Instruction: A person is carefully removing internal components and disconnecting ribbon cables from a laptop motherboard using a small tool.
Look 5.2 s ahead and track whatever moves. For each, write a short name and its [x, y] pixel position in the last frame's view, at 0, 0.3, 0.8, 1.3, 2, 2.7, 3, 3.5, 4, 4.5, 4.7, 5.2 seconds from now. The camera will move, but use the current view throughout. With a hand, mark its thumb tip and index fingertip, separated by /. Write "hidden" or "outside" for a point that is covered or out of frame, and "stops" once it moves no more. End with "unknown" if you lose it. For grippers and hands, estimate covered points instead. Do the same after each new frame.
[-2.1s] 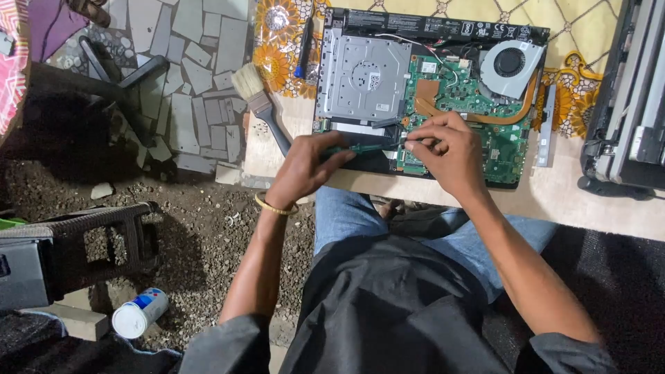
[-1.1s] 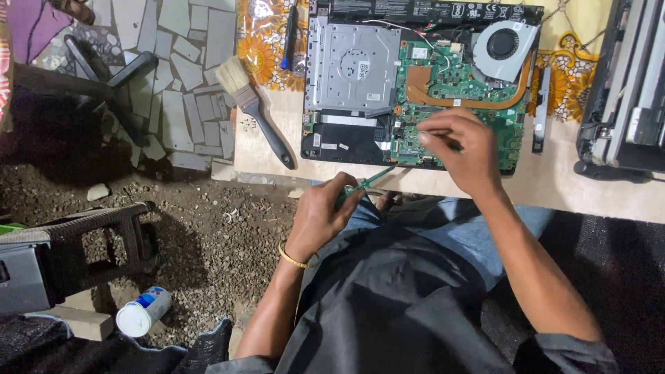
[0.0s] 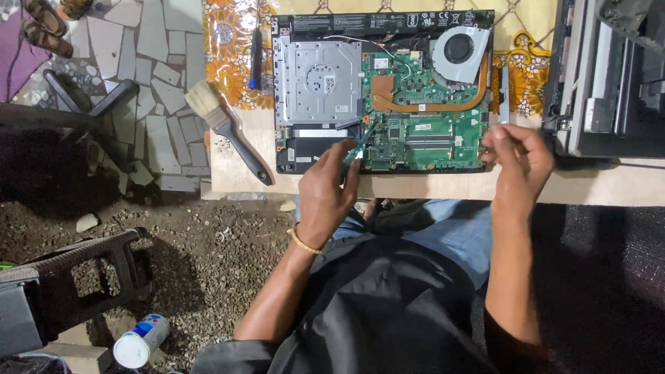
small green screwdriver: [355, 151] [355, 140] [359, 146] [238, 115] [261, 109] [244, 92] [245, 81] [379, 98] [366, 119] stops
left hand: [358, 160]/[355, 148] [348, 163]/[353, 148] [359, 167]/[355, 153] [245, 131]/[232, 117] [259, 45]/[247, 60] [263, 117]/[243, 105] [254, 93]/[243, 74] [365, 127]/[377, 96] [353, 156]/[361, 124] stops
right hand: [494, 130]/[496, 128] [484, 131]/[494, 131] [478, 129]/[484, 131] [477, 129]/[484, 132] [481, 130]/[486, 132] [477, 128]/[483, 130] [476, 129]/[484, 131] [452, 91]/[456, 85] [411, 76]/[403, 63] [394, 61]/[398, 63] [391, 62]/[394, 64] [402, 68]/[402, 62]

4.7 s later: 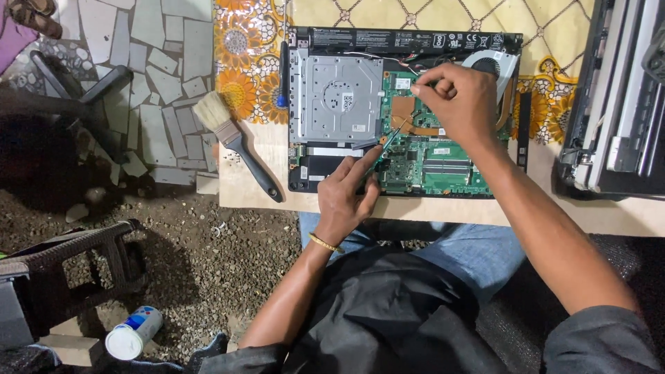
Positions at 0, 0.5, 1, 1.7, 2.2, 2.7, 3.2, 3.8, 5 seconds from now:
small green screwdriver: [387, 144] [388, 145] [387, 146] [387, 143] [385, 145] [387, 143] [385, 142] [388, 112] [381, 113]
left hand: [372, 174]/[378, 148] [370, 176]/[378, 148] [371, 176]/[378, 149] [371, 176]/[378, 149] [370, 176]/[377, 149] [370, 176]/[377, 148] [370, 175]/[375, 147] [384, 133]/[387, 107] [370, 139]/[372, 112]
right hand: [415, 84]/[419, 86] [427, 92]/[427, 86] [426, 98]/[426, 96] [427, 99]/[429, 99] [421, 81]/[425, 81] [421, 82]/[423, 82] [416, 82]/[420, 83] [416, 83]/[420, 81] [421, 89]/[422, 86]

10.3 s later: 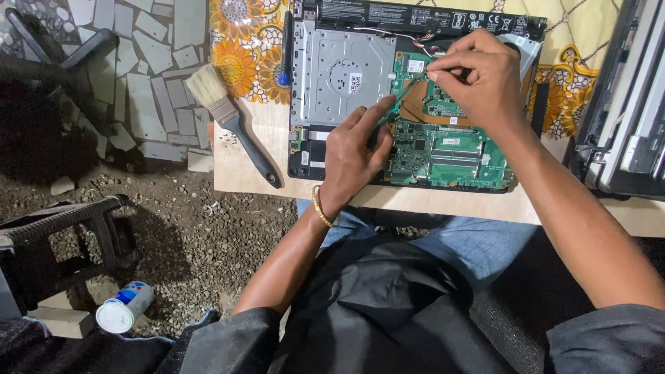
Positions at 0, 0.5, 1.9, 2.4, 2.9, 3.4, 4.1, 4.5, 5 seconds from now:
small green screwdriver: [397, 102] [400, 103] [376, 113] [376, 114] [375, 113] [375, 115] [378, 114] [379, 113] [399, 99]
left hand: [388, 126]/[391, 99] [386, 131]/[396, 103] [365, 139]/[371, 111] [365, 141]/[371, 112] [365, 140]/[370, 111] [368, 141]/[370, 114] [368, 142]/[370, 114] [368, 142]/[370, 114] [392, 123]/[395, 92]

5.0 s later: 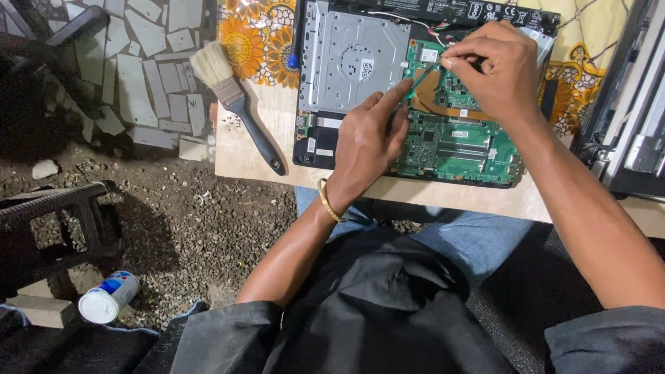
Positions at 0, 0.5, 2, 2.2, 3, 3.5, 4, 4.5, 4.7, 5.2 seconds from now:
small green screwdriver: [412, 86] [415, 87] [398, 99] [396, 99] [398, 97] [399, 99] [396, 96] [252, 18] [277, 13] [265, 26]
left hand: [404, 112]/[409, 79] [404, 116]/[410, 83] [392, 122]/[396, 93] [390, 121]/[394, 94] [389, 121]/[393, 94] [390, 123]/[395, 95] [386, 122]/[384, 90] [249, 49]/[248, 9] [272, 58]/[264, 25] [267, 54]/[264, 35]
right hand: [446, 53]/[447, 51] [446, 53]/[447, 50] [442, 51]/[447, 49] [442, 53]/[447, 47] [442, 50]/[448, 46] [441, 52]/[447, 50] [468, 47]/[466, 43] [548, 220]/[540, 214] [527, 227]/[521, 228] [538, 198]/[524, 213]

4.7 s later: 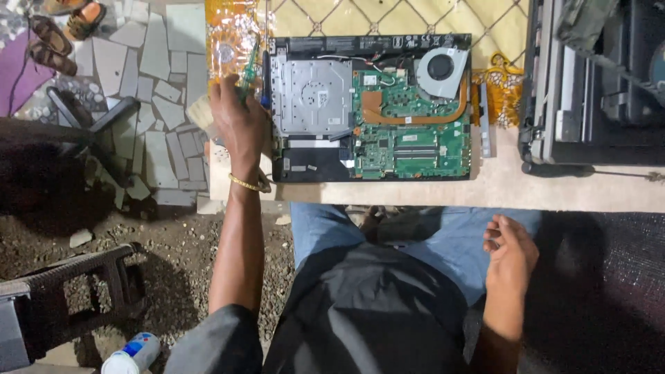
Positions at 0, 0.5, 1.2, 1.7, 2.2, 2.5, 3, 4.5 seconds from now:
small green screwdriver: [249, 70] [240, 79] [358, 101] [356, 87] [354, 78] [353, 76] [362, 93] [363, 94]
left hand: [250, 103]/[240, 79] [244, 99]/[241, 86] [356, 111]/[359, 95] [348, 97]/[355, 85] [339, 90]/[351, 79] [335, 86]/[345, 75] [352, 114]/[359, 99] [360, 109]/[362, 95]
right hand: [501, 218]/[497, 220] [502, 188]/[495, 205] [502, 192]/[485, 202] [499, 198]/[481, 210] [455, 160]/[455, 168] [406, 75]/[403, 66] [403, 72]/[402, 69] [419, 71]/[413, 59]

